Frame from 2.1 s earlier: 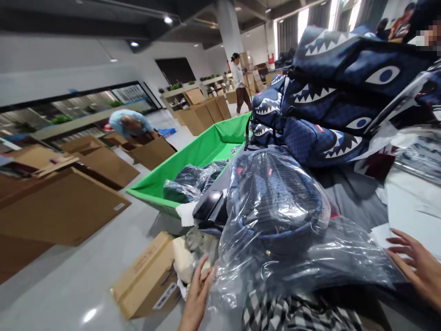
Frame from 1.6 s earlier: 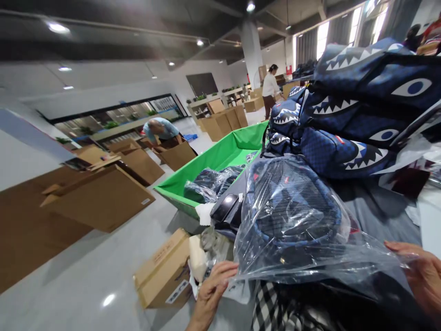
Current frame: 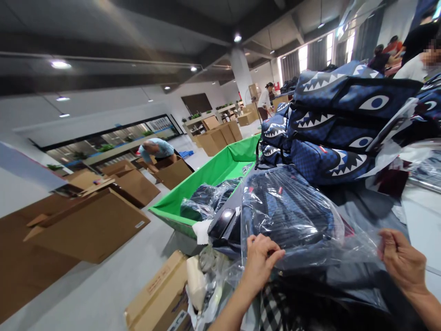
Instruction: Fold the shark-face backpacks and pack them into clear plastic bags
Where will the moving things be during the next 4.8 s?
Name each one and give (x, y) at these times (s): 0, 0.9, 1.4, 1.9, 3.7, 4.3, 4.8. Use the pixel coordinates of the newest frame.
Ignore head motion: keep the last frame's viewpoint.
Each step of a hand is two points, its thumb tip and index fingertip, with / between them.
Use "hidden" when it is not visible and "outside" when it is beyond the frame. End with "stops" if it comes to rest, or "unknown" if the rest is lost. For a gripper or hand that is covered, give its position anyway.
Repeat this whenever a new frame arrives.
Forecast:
clear plastic bag: (300, 225) hidden hidden (301, 230) (286, 228) stops

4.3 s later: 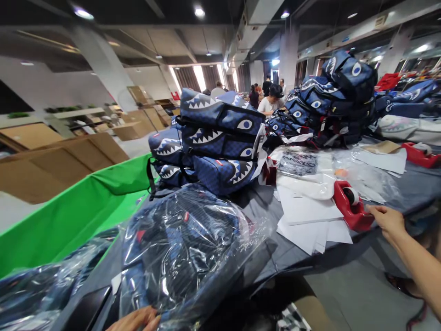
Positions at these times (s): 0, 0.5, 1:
right hand: (365, 205)/(373, 213) (297, 243)/(306, 257) (183, 288)/(180, 283)

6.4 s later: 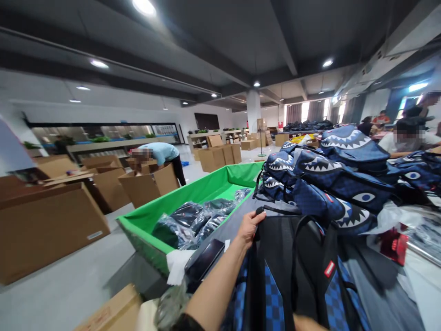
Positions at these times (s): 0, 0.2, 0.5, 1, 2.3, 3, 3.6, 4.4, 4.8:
blue shark-face backpack: (293, 276) (300, 274) (296, 267) (303, 263) (291, 265) (294, 295) (305, 308) (300, 289) (300, 295)
left hand: (270, 212)/(266, 219) (283, 226)/(280, 219) (315, 235)/(322, 237) (323, 241)/(326, 249) (285, 272)/(281, 292) (277, 244)/(275, 228) (278, 235)/(276, 233) (288, 247)/(281, 232) (310, 310)/(310, 288)

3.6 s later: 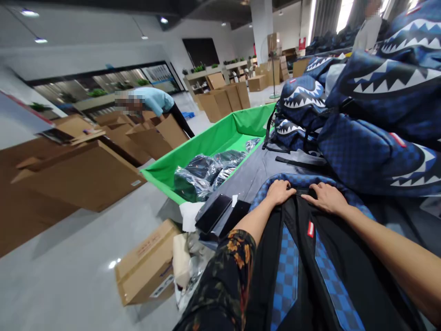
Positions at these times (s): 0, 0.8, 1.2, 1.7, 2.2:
blue shark-face backpack: (317, 262) (315, 247) (315, 255) (309, 253) (311, 263)
left hand: (293, 193)/(290, 190) (306, 208)/(297, 191) (327, 275)/(328, 251) (330, 279)/(323, 245) outside/(331, 265)
right hand: (302, 195)/(309, 191) (307, 208)/(305, 195) (318, 200)/(312, 190) (313, 303)/(303, 291) (317, 220)/(308, 204)

